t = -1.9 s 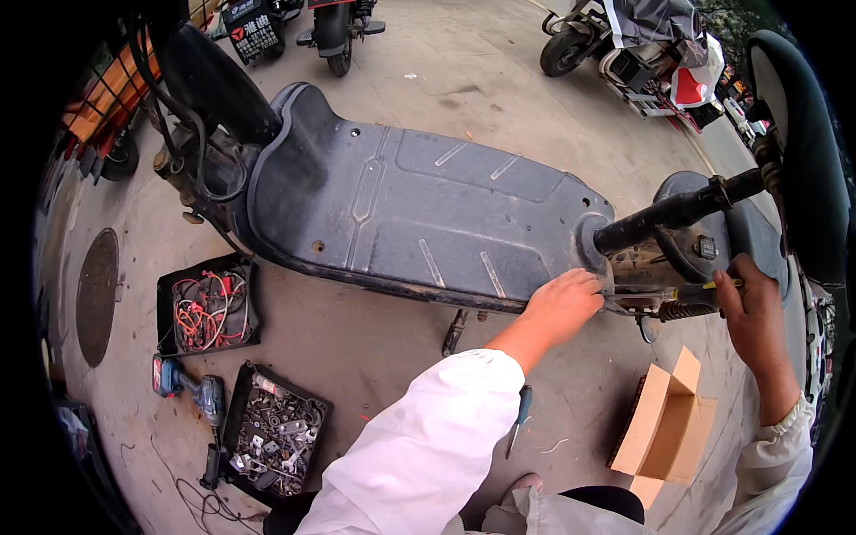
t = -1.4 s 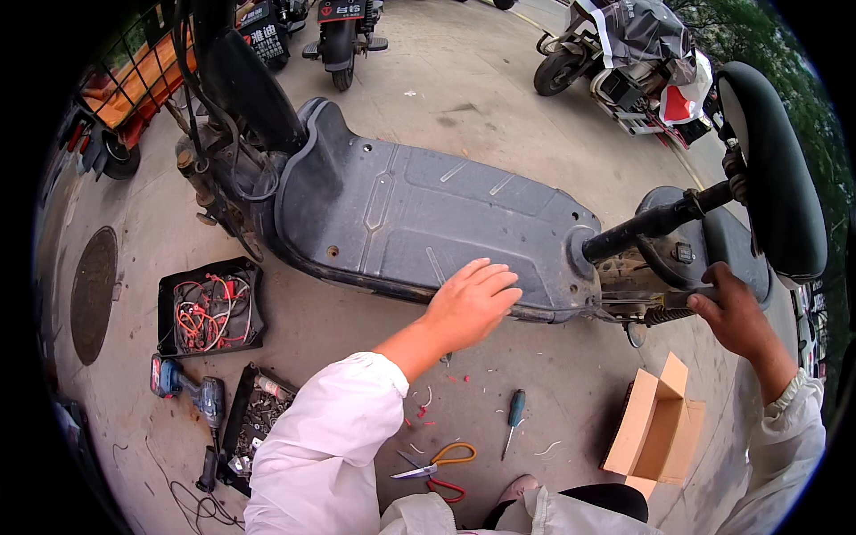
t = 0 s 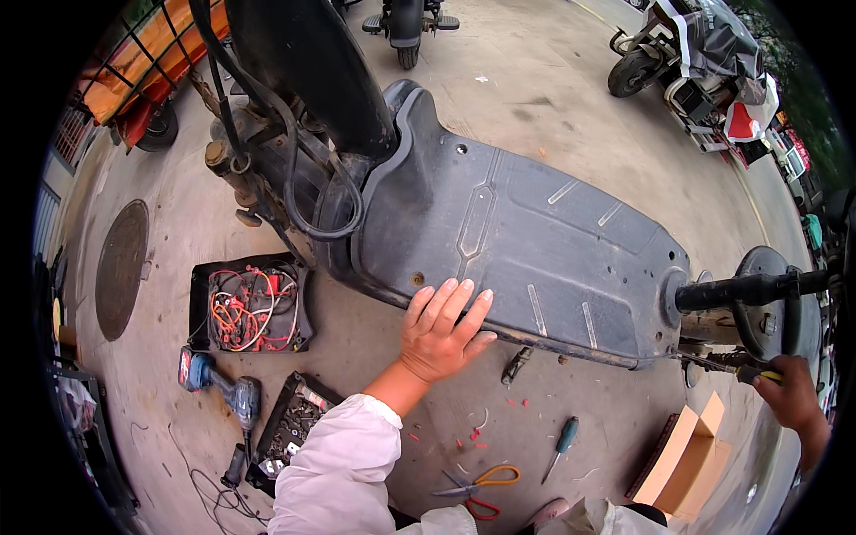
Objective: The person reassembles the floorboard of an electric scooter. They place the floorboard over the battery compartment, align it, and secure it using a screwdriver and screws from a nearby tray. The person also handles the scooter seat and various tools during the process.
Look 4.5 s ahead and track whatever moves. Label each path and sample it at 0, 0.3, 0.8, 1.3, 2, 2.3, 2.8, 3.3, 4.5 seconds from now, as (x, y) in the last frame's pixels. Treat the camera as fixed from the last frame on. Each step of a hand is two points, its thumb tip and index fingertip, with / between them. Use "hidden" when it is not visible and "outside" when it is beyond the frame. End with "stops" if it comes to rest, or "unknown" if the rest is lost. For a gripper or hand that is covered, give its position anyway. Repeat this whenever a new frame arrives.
yellow and black screwdriver: (733, 370) (732, 368) (733, 365) (731, 362) (732, 362) (731, 360) (725, 363) (729, 346) (516, 483)
left hand: (493, 331)/(488, 297) (492, 330)/(485, 296) (491, 330)/(482, 299) (445, 322)/(436, 290) (434, 316)/(433, 290) (431, 316)/(433, 297) (412, 312)/(413, 289) (410, 313)/(416, 287) (324, 403)/(320, 405)
right hand: (763, 392)/(772, 377) (765, 390)/(773, 371) (761, 374)/(774, 365) (755, 379)/(768, 374) (755, 381)/(770, 365) (756, 380)/(769, 367) (743, 379)/(759, 374) (748, 360)/(766, 345) (538, 509)/(554, 504)

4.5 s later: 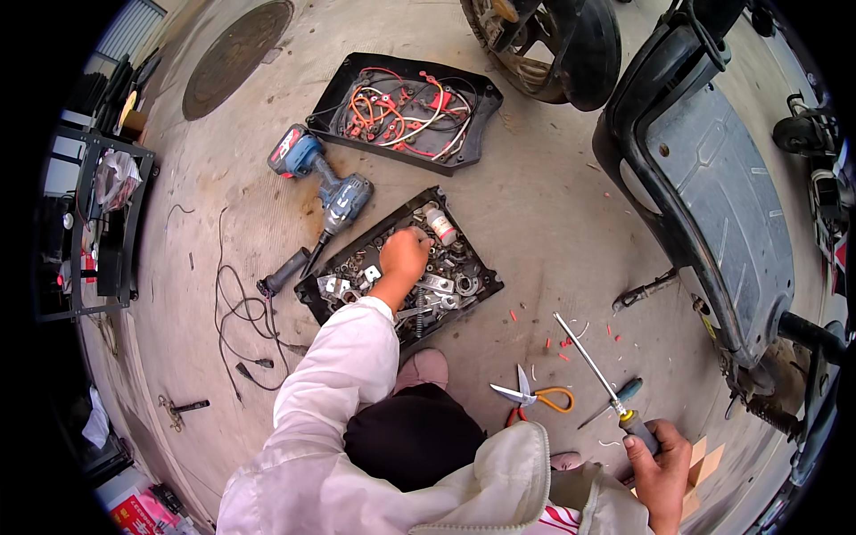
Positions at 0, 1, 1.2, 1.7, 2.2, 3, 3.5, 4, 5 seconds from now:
yellow and black screwdriver: (618, 404) (596, 415) (594, 415) (592, 418) (584, 410) (623, 404) (817, 178) (784, 82) (772, 70)
small silver screw: hidden (448, 251) (456, 257) (468, 259) (465, 271) hidden hidden hidden hidden
left hand: (431, 242)/(423, 243) (435, 252)/(446, 247) (443, 256)/(455, 250) (453, 261)/(469, 251) (458, 262)/(468, 259) (415, 271)/(419, 272) (414, 261)/(411, 261) (427, 258)/(424, 260) (443, 237)/(429, 199)
right hand: (627, 440)/(638, 443) (607, 450)/(626, 447) (607, 452)/(624, 448) (600, 454)/(620, 449) (601, 449)/(616, 442) (632, 439)/(647, 434) (838, 219)/(839, 209) unknown

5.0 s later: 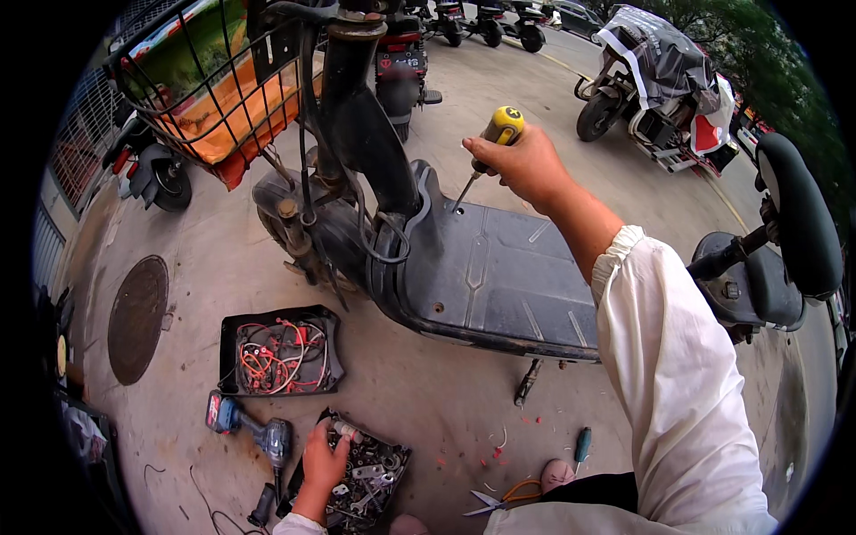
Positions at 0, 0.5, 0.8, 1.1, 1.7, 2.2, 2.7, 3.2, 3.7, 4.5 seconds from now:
yellow and black screwdriver: (481, 166) (509, 175) (517, 173) (511, 169) (498, 166) (513, 161) (490, 161) (508, 154) (513, 159) (465, 164)
left hand: (354, 440)/(331, 418) (406, 252)/(373, 255) (407, 257)/(375, 257) (408, 257)/(372, 255) (419, 256)/(383, 252) (417, 256)/(387, 255) (415, 257)/(387, 258) (417, 260)/(382, 252) (419, 261)/(379, 250) (419, 261)/(386, 256)
right hand: (467, 142)/(484, 155) (499, 162)/(509, 169) (515, 155)/(521, 168) (508, 149)/(515, 163) (491, 146)/(500, 153) (508, 132)/(519, 151) (480, 141)/(494, 153) (509, 131)/(514, 136) (514, 129)/(522, 144) (473, 163)/(454, 139)

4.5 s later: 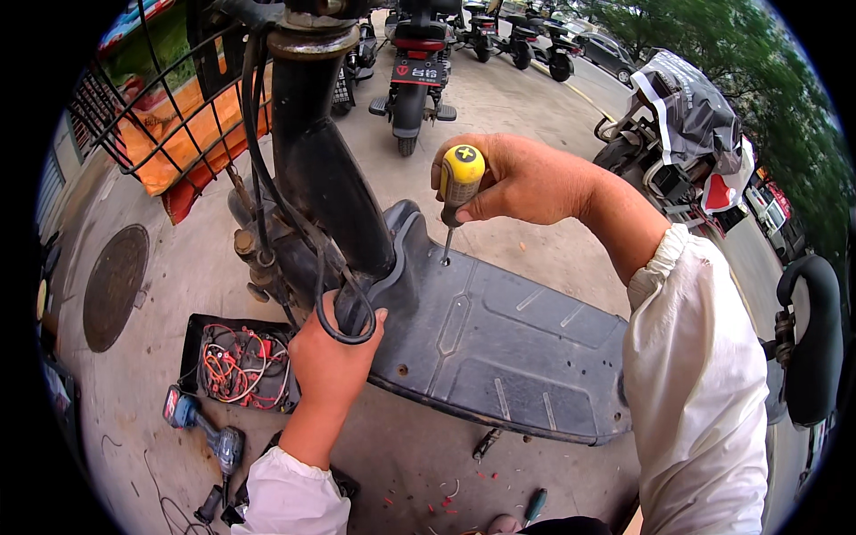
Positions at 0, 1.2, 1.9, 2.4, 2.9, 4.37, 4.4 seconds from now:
yellow and black screwdriver: (452, 217) (474, 208) (466, 194) (466, 197) (462, 197) stops
right hand: (462, 217)/(445, 183) (478, 170)/(493, 143) (459, 145)/(484, 131) (454, 150)/(485, 139) (448, 151)/(479, 142) stops

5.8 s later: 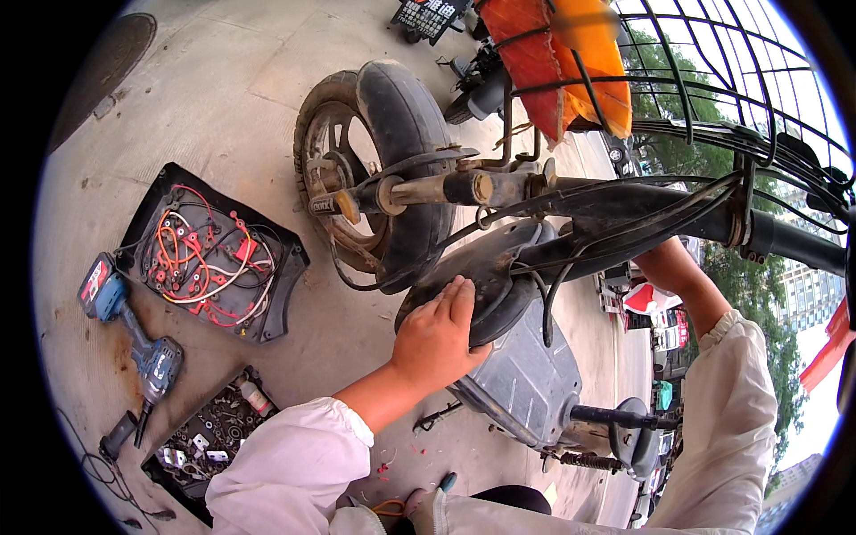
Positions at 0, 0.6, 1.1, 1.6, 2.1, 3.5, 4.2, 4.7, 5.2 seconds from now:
yellow and black screwdriver: hidden (586, 252) (586, 253) (586, 261) (587, 267) (468, 454) (461, 461) (456, 464) (455, 466)
left hand: (480, 335)/(466, 278) (464, 333)/(459, 278) (454, 330)/(453, 275) (463, 330)/(457, 277) (470, 331)/(463, 278) (207, 447)/(204, 439) (229, 471)/(224, 464) (232, 463)/(223, 469) (221, 455)/(210, 447)
right hand: (629, 244)/(617, 235) (607, 228)/(621, 243) (606, 237)/(613, 226) (599, 255)/(622, 254) (600, 275)/(620, 264) (486, 482)/(503, 472) (481, 485)/(503, 476) stops

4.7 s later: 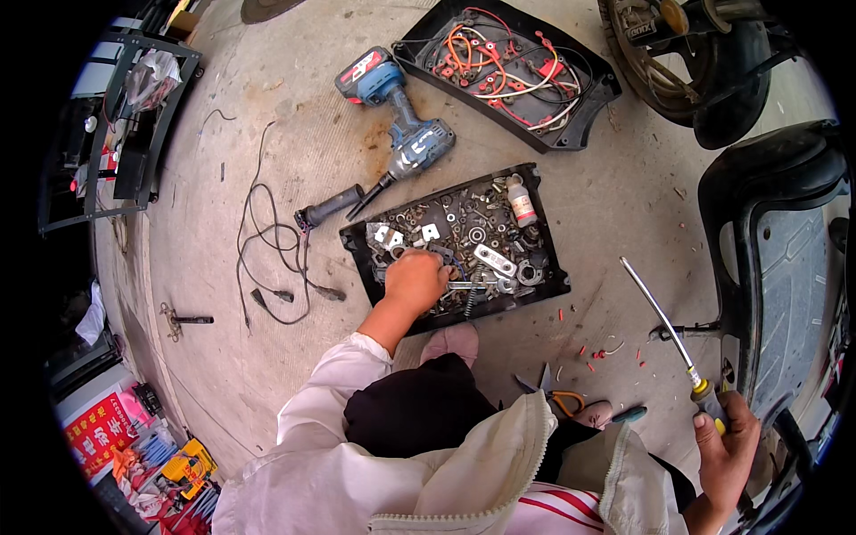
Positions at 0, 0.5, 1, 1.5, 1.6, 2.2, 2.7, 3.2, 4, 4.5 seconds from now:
yellow and black screwdriver: (691, 372) (689, 373) (686, 375) (681, 374) (680, 374) (678, 373) (676, 374) (670, 378) stops
left hand: (448, 269)/(434, 273) (441, 257)/(434, 246) (425, 246)/(420, 233) (423, 222)/(414, 220) (425, 222)/(416, 218) (422, 239)/(416, 235) (436, 237)/(436, 227) (481, 250)/(496, 243) (495, 291)/(497, 263) (462, 251)/(455, 243)
right hand: (694, 415)/(714, 419) (691, 418)/(714, 417) (690, 420)/(712, 416) (686, 418)/(709, 415) (686, 417)/(708, 415) (686, 417)/(706, 414) (684, 417)/(706, 415) (678, 418)/(702, 417) stops

